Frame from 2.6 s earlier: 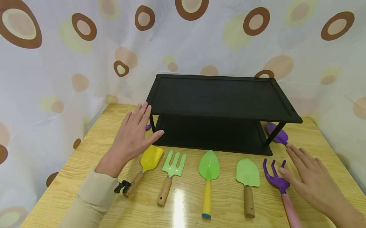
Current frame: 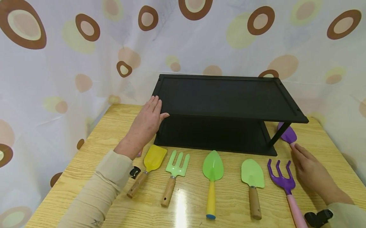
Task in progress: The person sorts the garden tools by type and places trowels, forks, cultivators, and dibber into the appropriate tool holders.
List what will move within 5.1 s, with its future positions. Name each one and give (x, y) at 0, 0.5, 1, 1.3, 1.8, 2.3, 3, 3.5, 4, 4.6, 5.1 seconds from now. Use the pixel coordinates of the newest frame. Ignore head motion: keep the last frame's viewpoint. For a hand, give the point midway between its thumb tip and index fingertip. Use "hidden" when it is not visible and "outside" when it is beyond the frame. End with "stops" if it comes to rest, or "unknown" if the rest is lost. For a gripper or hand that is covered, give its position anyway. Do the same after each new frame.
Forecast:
purple trowel with pink handle: (292, 141) (292, 142) (295, 142) (296, 143) (299, 139) (306, 135) (316, 124) (320, 115) (313, 107) (294, 99) (282, 98)
right hand: (294, 149) (295, 150) (298, 150) (298, 150) (303, 147) (310, 142) (322, 132) (325, 123) (320, 114) (300, 109) (288, 107)

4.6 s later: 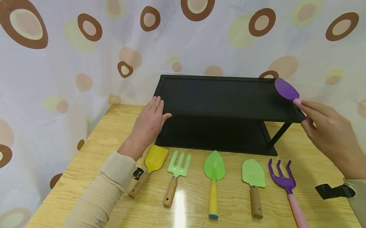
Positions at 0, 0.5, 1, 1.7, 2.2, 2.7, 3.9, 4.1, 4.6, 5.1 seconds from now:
purple trowel with pink handle: (295, 99) (284, 98) (279, 95) stops
right hand: (301, 109) (289, 107) (281, 103) (277, 103) (281, 103) (297, 111) (319, 147) (318, 155) (317, 169) (310, 184)

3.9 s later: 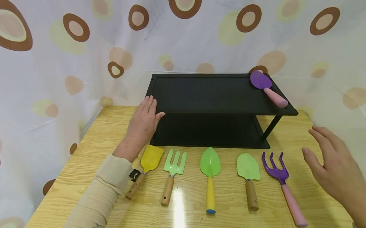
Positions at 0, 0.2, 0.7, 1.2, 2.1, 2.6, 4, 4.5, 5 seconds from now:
purple three-prong cultivator with pink handle: (283, 181) (283, 181) (283, 181) (283, 181) (283, 181) (283, 179) (292, 173) (294, 172) (297, 171)
right hand: (307, 137) (306, 145) (305, 159) (300, 173) (281, 185) (281, 185) (291, 181) (293, 181) (297, 177)

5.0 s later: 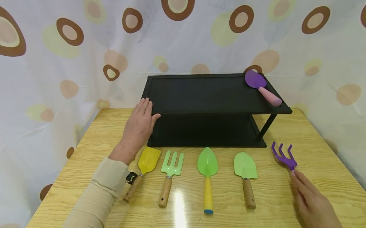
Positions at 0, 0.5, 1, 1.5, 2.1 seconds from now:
purple three-prong cultivator with pink handle: (292, 168) (301, 159) (310, 148) (316, 135) (318, 120)
right hand: (293, 175) (303, 171) (312, 161) (321, 147) (323, 133)

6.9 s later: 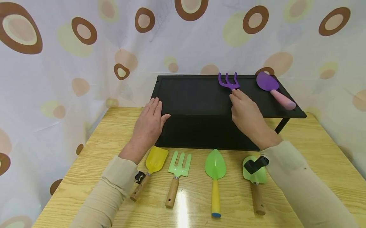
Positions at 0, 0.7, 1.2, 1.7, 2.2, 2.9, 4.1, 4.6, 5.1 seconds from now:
purple three-prong cultivator with pink handle: (233, 89) (235, 97) (242, 113) (244, 130) (245, 141) (247, 142) (257, 136) (255, 133) (253, 128)
right hand: (234, 100) (242, 112) (253, 128) (258, 146) (262, 158) (260, 155) (263, 144) (258, 141) (254, 136)

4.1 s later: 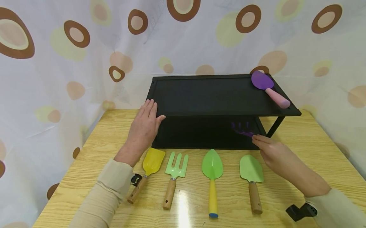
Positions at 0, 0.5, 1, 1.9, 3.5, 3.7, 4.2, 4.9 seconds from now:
purple three-prong cultivator with pink handle: (252, 136) (251, 132) (248, 127) (244, 123) stops
right hand: (258, 143) (254, 140) (250, 135) (246, 132) (253, 157) (253, 163) (250, 176) (245, 189)

